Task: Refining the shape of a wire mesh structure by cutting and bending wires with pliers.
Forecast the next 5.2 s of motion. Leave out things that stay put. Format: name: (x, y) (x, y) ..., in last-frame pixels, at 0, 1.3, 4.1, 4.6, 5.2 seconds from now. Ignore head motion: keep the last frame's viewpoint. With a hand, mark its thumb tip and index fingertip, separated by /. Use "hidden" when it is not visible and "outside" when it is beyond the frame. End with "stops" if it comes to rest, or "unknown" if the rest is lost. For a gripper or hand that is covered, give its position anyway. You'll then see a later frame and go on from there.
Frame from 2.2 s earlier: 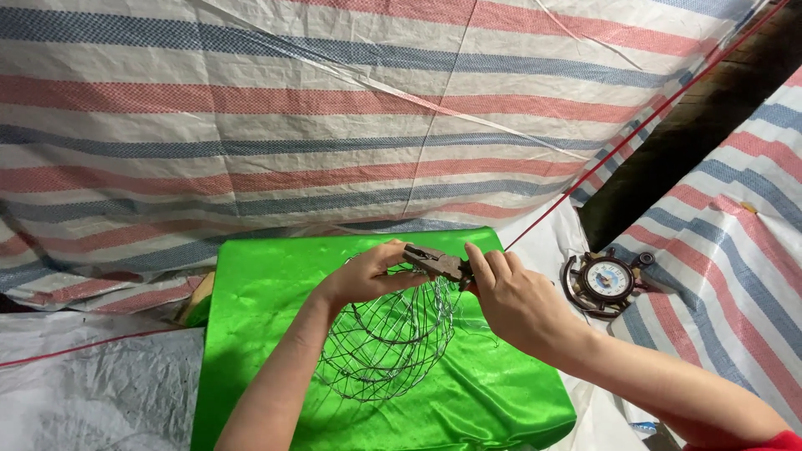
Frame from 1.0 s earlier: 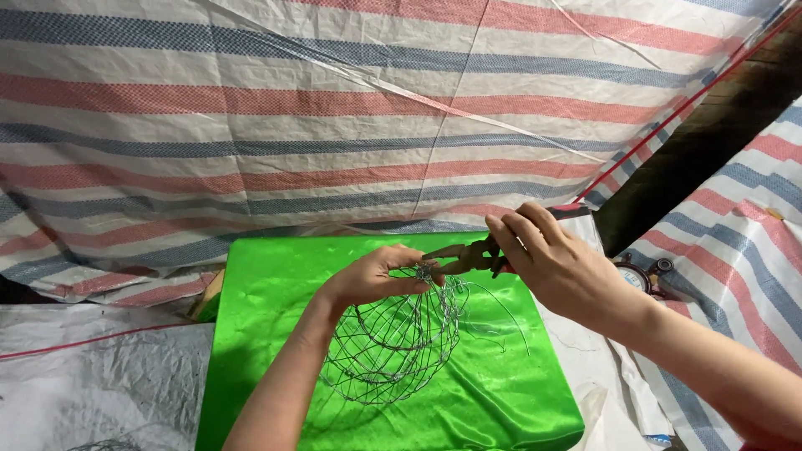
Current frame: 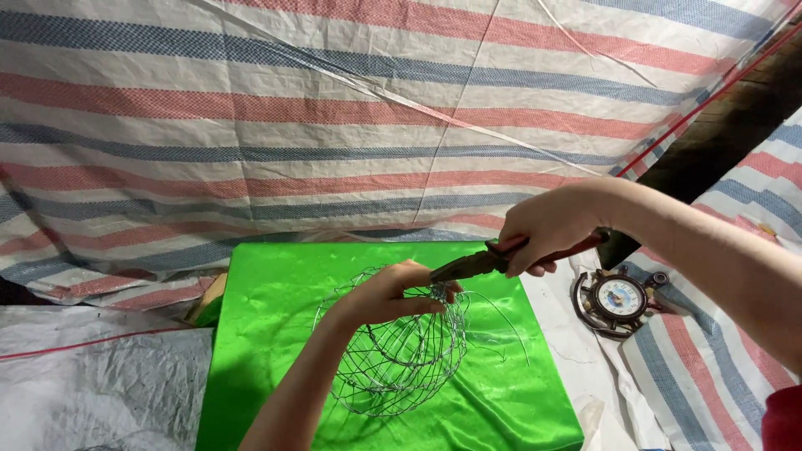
silver wire mesh cage: (396, 346) (362, 336) (365, 304) (417, 305) (413, 304)
pliers with red and black handles: (504, 257) (515, 294) hidden (481, 379) (481, 379)
left hand: (447, 310)/(458, 299) (407, 259)/(402, 245) outside/(78, 416) (278, 321)/(283, 293) (344, 317)/(328, 300)
right hand: (511, 271)/(526, 269) (495, 301)/(483, 294) (413, 298)/(427, 255) (510, 272)/(497, 276) (478, 244)/(470, 248)

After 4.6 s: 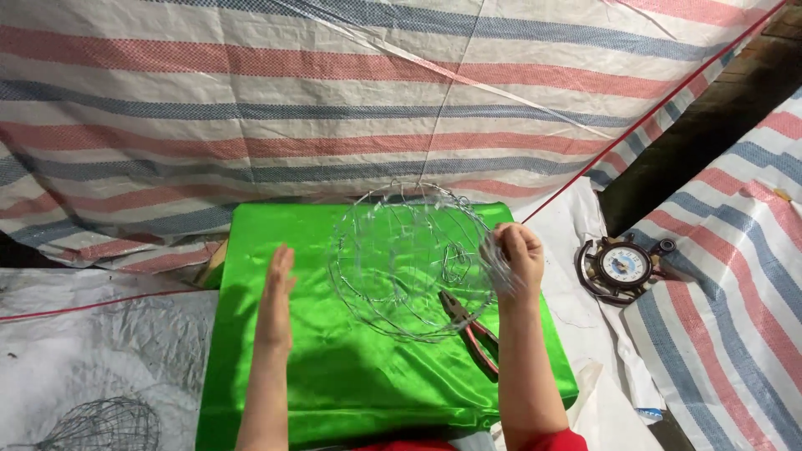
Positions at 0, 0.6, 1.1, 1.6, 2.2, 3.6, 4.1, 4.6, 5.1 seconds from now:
silver wire mesh cage: (414, 261) (411, 261) (399, 244) (381, 229) (381, 230) (380, 242) (378, 243) (379, 243) (381, 229)
left hand: (275, 273)/(281, 249) (341, 274)/(326, 258) (339, 281)/(339, 270) (331, 284)/(331, 276) (314, 286)/(331, 278) (376, 313)/(344, 307) (360, 325)/(329, 305) (292, 254)/(292, 244) (297, 230)/(310, 220)
right hand: (508, 228)/(494, 233) (477, 202)/(468, 206) (504, 181)/(464, 168) (400, 226)/(431, 167) (412, 206)/(437, 159) (409, 216)/(425, 173) (409, 221)/(430, 166) (448, 283)/(440, 280) (437, 273)/(420, 271)

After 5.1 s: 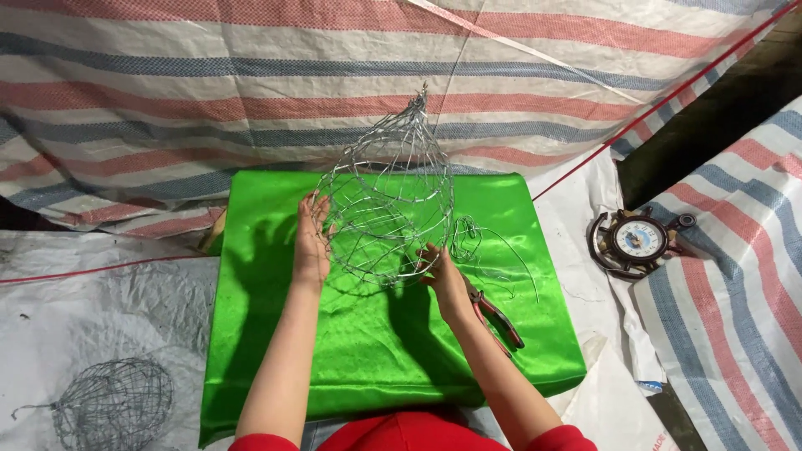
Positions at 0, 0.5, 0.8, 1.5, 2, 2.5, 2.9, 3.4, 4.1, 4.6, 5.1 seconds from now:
silver wire mesh cage: (388, 200) (438, 187) (397, 233) (396, 232) (394, 231) (384, 239) (387, 234) (384, 214) (389, 227) (408, 219) (409, 220)
left hand: (298, 201)/(312, 190) (313, 223)/(341, 211) (320, 215)/(351, 212) (311, 225)/(331, 214) (299, 225)/(327, 221) (297, 226)/(332, 231) (296, 225)/(332, 231) (288, 218)/(325, 225) (292, 224)/(337, 221) (299, 221)/(346, 205) (302, 220)/(352, 204)
right hand: (447, 248)/(429, 245) (506, 230)/(475, 211) (476, 229)/(446, 220) (452, 221)/(426, 216) (443, 221)/(419, 220) (432, 225)/(407, 220) (432, 226)/(408, 220) (457, 212)/(432, 206) (478, 215)/(449, 201) (476, 249)/(397, 242) (474, 254)/(399, 238)

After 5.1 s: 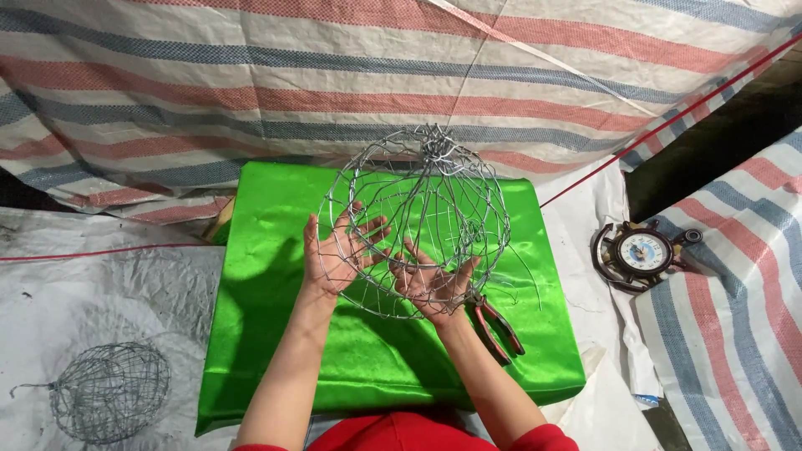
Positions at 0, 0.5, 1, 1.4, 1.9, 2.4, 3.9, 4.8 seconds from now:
silver wire mesh cage: (416, 222) (408, 221) (402, 232) (405, 237) (397, 237) (403, 250) (396, 260) (396, 260)
left hand: (309, 216)/(360, 203) (300, 218)/(350, 202) (296, 223)/(349, 203) (299, 226)/(347, 205) (300, 225)/(349, 209) (298, 231)/(345, 212) (297, 235)/(354, 224) (296, 237)/(349, 225)
right hand: (480, 260)/(404, 239) (478, 252)/(399, 253) (473, 262)/(402, 249) (470, 266)/(400, 255) (461, 264)/(397, 257) (469, 266)/(402, 262) (432, 263)/(402, 258) (428, 263)/(426, 251)

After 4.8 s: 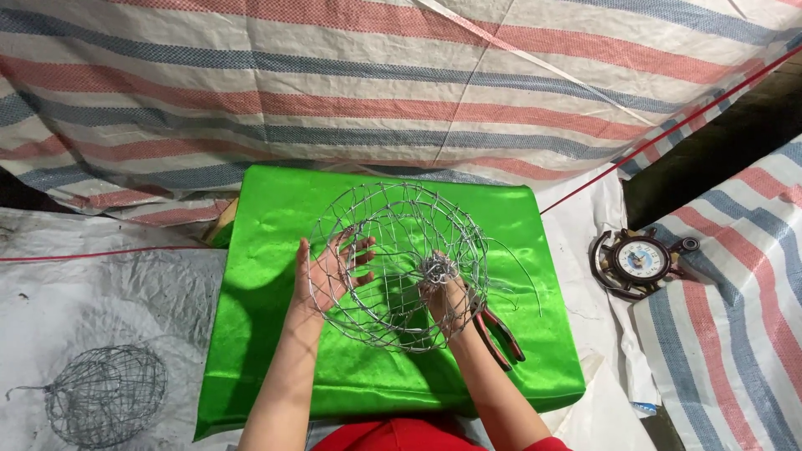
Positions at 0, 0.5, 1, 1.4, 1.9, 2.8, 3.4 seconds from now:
silver wire mesh cage: (399, 266) (407, 260) (406, 261) (407, 258) (395, 230) stops
left hand: (300, 241)/(352, 230) (311, 234)/(356, 225) (310, 235)/(355, 227) (312, 233)/(355, 228) (309, 231)/(345, 233) (298, 232)/(308, 217) (302, 233)/(310, 216)
right hand: (431, 268)/(428, 257) (432, 261)/(434, 245) (428, 263)/(432, 249) (431, 261)/(426, 249) (453, 254)/(461, 232) (457, 254)/(459, 236) (474, 253)/(478, 228)

